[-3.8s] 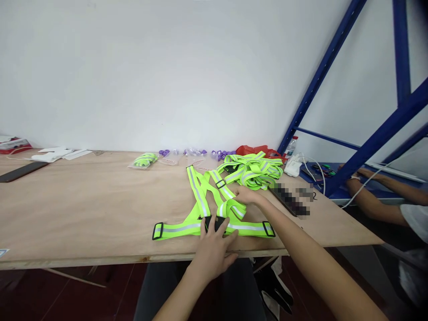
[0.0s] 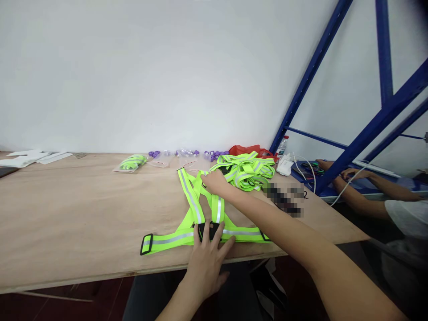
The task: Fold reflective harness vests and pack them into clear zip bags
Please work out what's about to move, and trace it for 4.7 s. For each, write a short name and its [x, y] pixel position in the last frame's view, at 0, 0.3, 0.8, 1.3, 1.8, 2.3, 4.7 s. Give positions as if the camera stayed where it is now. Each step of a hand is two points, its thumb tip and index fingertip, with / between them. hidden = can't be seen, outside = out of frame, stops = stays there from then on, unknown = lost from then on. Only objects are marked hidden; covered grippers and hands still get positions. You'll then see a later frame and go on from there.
neon yellow reflective harness vest: [205, 216] [206, 216] [209, 225] [209, 227] [201, 227] [201, 227] [199, 217]
left hand: [232, 275]/[235, 236] [235, 283]/[238, 241] [231, 258]/[239, 245] [233, 260]/[239, 246] [235, 259]/[242, 246] [229, 268]/[239, 246] unknown
right hand: [209, 184]/[204, 180] [214, 167]/[210, 161] [211, 169]/[209, 166] [191, 173]/[186, 168] [173, 185]/[177, 176] [175, 183]/[177, 174] [270, 199]/[278, 185]

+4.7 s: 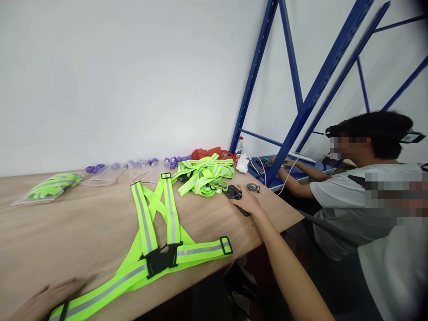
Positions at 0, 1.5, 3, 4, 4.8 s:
right hand: [231, 200]/[237, 185] [224, 254]/[217, 239] [214, 261]/[217, 236] [215, 251]/[218, 227] [212, 244]/[216, 226]

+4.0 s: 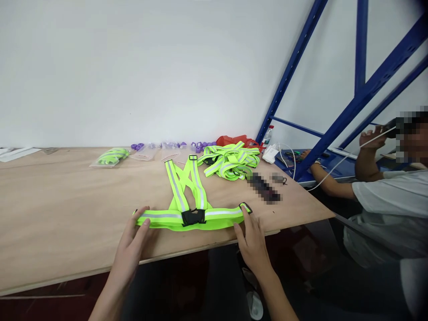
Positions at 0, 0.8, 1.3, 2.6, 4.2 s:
right hand: [236, 225]/[240, 207] [234, 219]/[238, 206] [231, 221]/[238, 205] [203, 231]/[200, 219] [250, 223]/[251, 216]

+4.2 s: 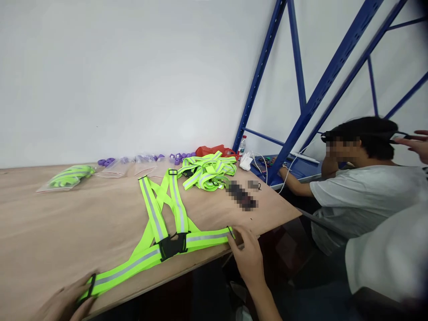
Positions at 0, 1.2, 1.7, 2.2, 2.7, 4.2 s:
right hand: [230, 233]/[231, 225] [226, 233]/[220, 222] [224, 232]/[219, 224] [211, 234]/[219, 216] [152, 277]/[154, 249] [151, 294]/[154, 261]

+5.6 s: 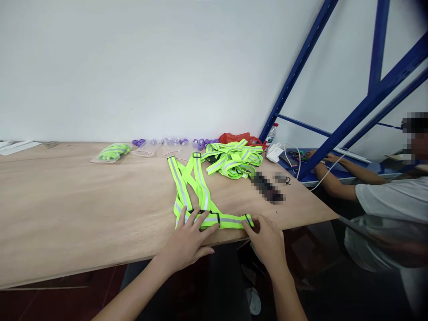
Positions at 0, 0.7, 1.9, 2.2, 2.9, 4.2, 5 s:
neon yellow reflective harness vest: [198, 204] [198, 204] [196, 201] [194, 196] [192, 198] [194, 199] [196, 202]
left hand: [213, 248]/[219, 224] [212, 249]/[220, 224] [214, 251]/[221, 223] [214, 252]/[216, 227] [189, 231]/[193, 228] [189, 230]/[191, 227] [191, 234]/[199, 218]
right hand: [245, 220]/[251, 223] [246, 220]/[249, 210] [229, 206]/[228, 203] [195, 215]/[197, 221] [194, 216]/[200, 221] [215, 226]/[206, 219] [217, 238]/[206, 223]

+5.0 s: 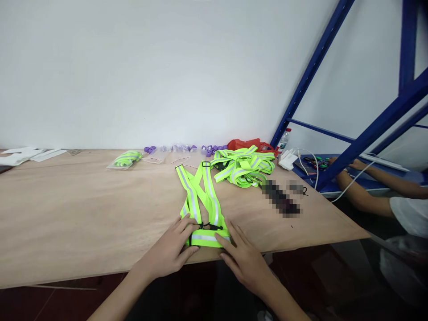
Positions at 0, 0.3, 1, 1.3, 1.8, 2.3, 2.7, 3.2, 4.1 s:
neon yellow reflective harness vest: [203, 211] [201, 211] [203, 218] [201, 222] [202, 220] [201, 222] [200, 223] [200, 222] [201, 209]
left hand: [197, 246]/[205, 229] [194, 245]/[203, 226] [195, 261]/[202, 235] [195, 263]/[206, 238] [197, 262]/[203, 238] [193, 264]/[197, 241] [192, 263]/[197, 244] [199, 260]/[203, 236] [198, 224]/[193, 229]
right hand: [224, 252]/[213, 235] [224, 253]/[214, 234] [228, 254]/[215, 246] [228, 257]/[216, 249] [230, 258]/[216, 248] [230, 257]/[215, 247] [230, 257]/[213, 249] [226, 255]/[213, 249] [214, 226]/[210, 226]

